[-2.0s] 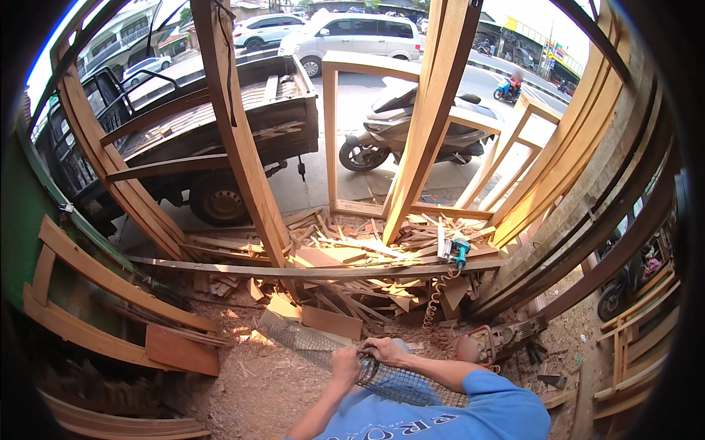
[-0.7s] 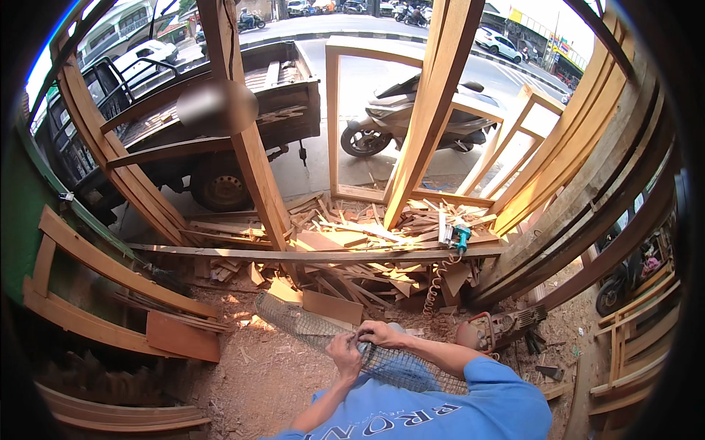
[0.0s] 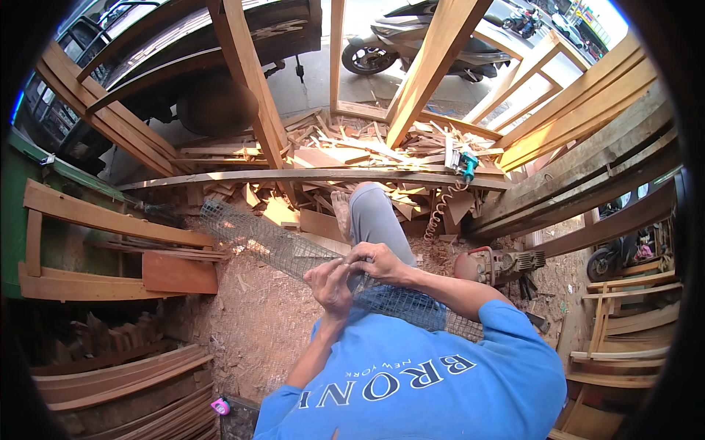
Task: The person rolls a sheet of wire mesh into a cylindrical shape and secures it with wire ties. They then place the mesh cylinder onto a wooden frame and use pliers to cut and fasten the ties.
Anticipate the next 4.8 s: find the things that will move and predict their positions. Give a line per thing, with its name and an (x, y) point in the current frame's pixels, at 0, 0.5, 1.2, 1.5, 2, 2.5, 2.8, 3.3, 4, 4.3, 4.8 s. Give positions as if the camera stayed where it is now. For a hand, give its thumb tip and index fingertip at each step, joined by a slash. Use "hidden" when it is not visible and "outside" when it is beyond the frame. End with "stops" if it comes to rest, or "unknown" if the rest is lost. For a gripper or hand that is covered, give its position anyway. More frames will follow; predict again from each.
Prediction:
tied wire mesh roll: (344, 278) (330, 250) (330, 231) (333, 232) (336, 238) stops
left hand: (346, 268)/(346, 266) (330, 240)/(331, 241) (338, 238)/(340, 240) (340, 235)/(339, 238) (336, 231)/(323, 221) (339, 232)/(336, 228) (342, 230)/(334, 230) (342, 220)/(335, 229) (336, 224)/(334, 227) stops
right hand: (352, 267)/(348, 262) (339, 229)/(340, 230) (334, 210)/(335, 221) (333, 212)/(337, 222) (332, 222)/(333, 220) (338, 230)/(334, 223) (347, 229)/(337, 222) (342, 231)/(337, 216) (339, 230)/(340, 218) (335, 230)/(337, 218) (339, 232)/(346, 224)

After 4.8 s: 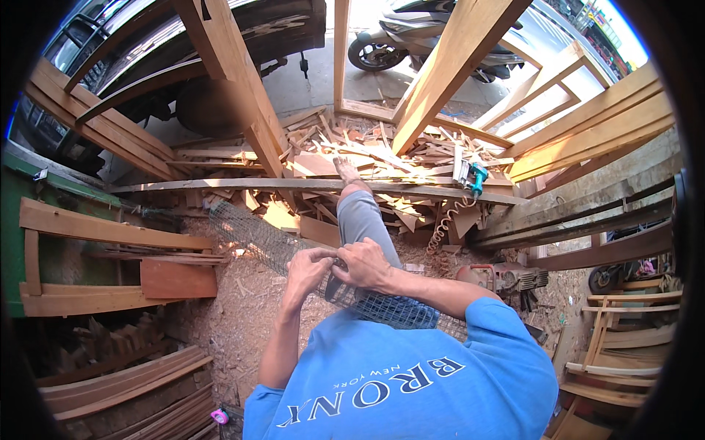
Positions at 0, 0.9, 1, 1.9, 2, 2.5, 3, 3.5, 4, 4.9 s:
left hand: (328, 261)/(330, 255) (333, 261)/(330, 258) (331, 262)/(331, 257) (323, 266)/(322, 266) (324, 266)/(322, 266) (330, 261)/(327, 261) (331, 263)/(328, 261) (336, 265)/(329, 261) (327, 264)/(325, 260) (341, 250)/(336, 248)
right hand: (335, 269)/(342, 259) (339, 272)/(341, 268) (338, 267)/(340, 264) (337, 266)/(332, 259) (338, 266)/(332, 261) (344, 268)/(341, 262) (335, 257)/(333, 252) (332, 256)/(328, 253) (335, 265)/(323, 245) (351, 257)/(342, 245)

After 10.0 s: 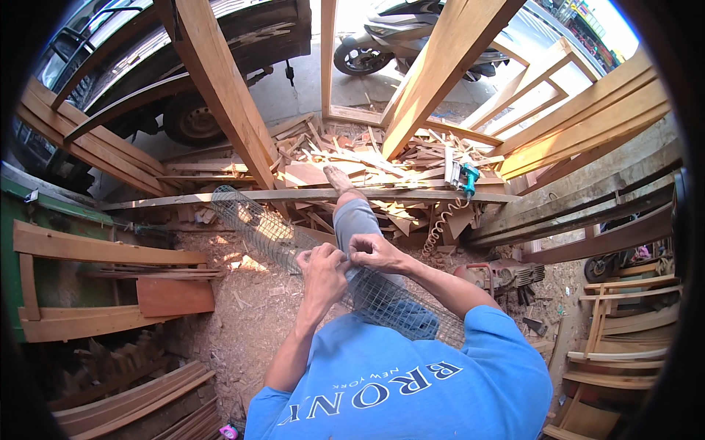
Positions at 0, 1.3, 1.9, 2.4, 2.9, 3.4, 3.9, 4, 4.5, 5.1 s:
tied wire mesh roll: (344, 275) (339, 279) (333, 281) (324, 303) (354, 328) (591, 326) (610, 403) (595, 410) outside outside
left hand: (346, 264)/(344, 260) (331, 274)/(338, 266) (303, 271)/(291, 263) (280, 294)/(296, 275) (303, 344)/(290, 297) (514, 333)/(515, 313) (443, 301)/(437, 299) (453, 297)/(447, 296) (490, 312)/(485, 311) (542, 306)/(540, 304)
right hand: (350, 257)/(352, 257) (348, 263)/(351, 261) (335, 273)/(340, 247) (344, 274)/(333, 264) (407, 356)/(372, 285) (589, 365)/(602, 317) (597, 409)/(611, 406) (583, 416)/(595, 416) outside outside

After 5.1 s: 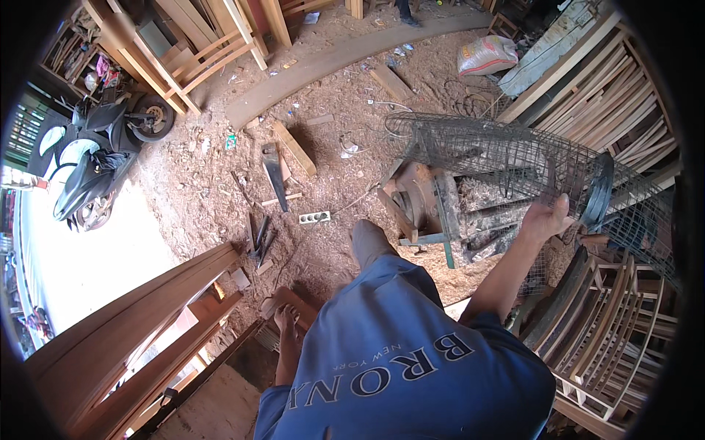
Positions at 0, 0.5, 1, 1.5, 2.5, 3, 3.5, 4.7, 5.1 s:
tied wire mesh roll: (573, 181) (527, 103) (537, 95) (540, 61) (615, 116) (587, 108) (577, 105) hidden hidden
flat wire mesh sheet: (533, 269) (533, 269) hidden hidden hidden hidden hidden (507, 122) (491, 175)
left hand: (289, 304)/(288, 302) (293, 239)/(291, 238) (276, 118)/(271, 118) (390, 35)/(390, 35) (439, 64)/(438, 66) (465, 58)/(463, 59) (467, 64)/(466, 67) (476, 87)/(475, 91) (542, 205)/(550, 213)
right hand: (561, 194)/(573, 181) (516, 105)/(528, 115) (524, 88)/(540, 105) (520, 48)/(546, 72) (603, 98)/(620, 118) (558, 117)/(570, 133) (536, 112)/(542, 125) (375, 72)/(373, 75) (366, 86)/(362, 90)

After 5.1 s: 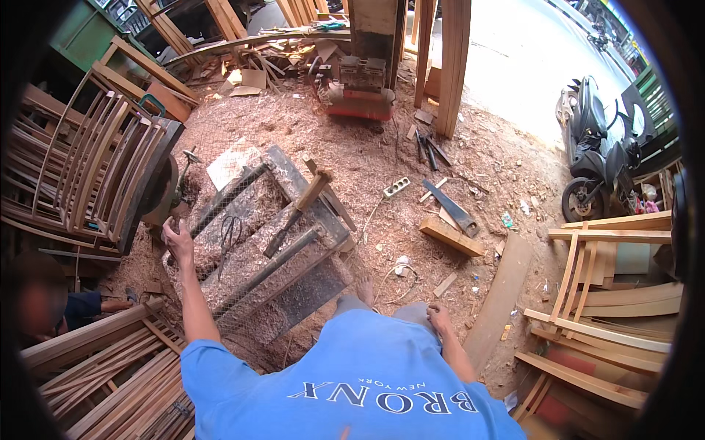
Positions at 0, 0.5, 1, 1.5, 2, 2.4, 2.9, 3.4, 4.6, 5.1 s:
flat wire mesh sheet: (248, 247) (235, 200) (195, 206) (208, 148) (221, 133) (204, 123) (150, 78) (117, 85) (98, 89) (98, 88)
left hand: (183, 221)/(172, 219) (194, 217)/(192, 223) (167, 218)/(165, 223) (161, 164)/(157, 170) (197, 162)/(193, 166) (185, 130)/(182, 133) (141, 68)/(138, 69) (104, 70)/(101, 74) (88, 86)/(84, 85) (94, 84)/(88, 84)
right hand: (427, 309)/(428, 306) (453, 278)/(453, 277) (428, 119)/(427, 120) (288, 162)/(278, 170) (293, 84)/(297, 92) (233, 93)/(231, 92) (187, 63)/(185, 62) (135, 80)/(131, 81) (109, 97)/(100, 95) (106, 89)/(92, 92)

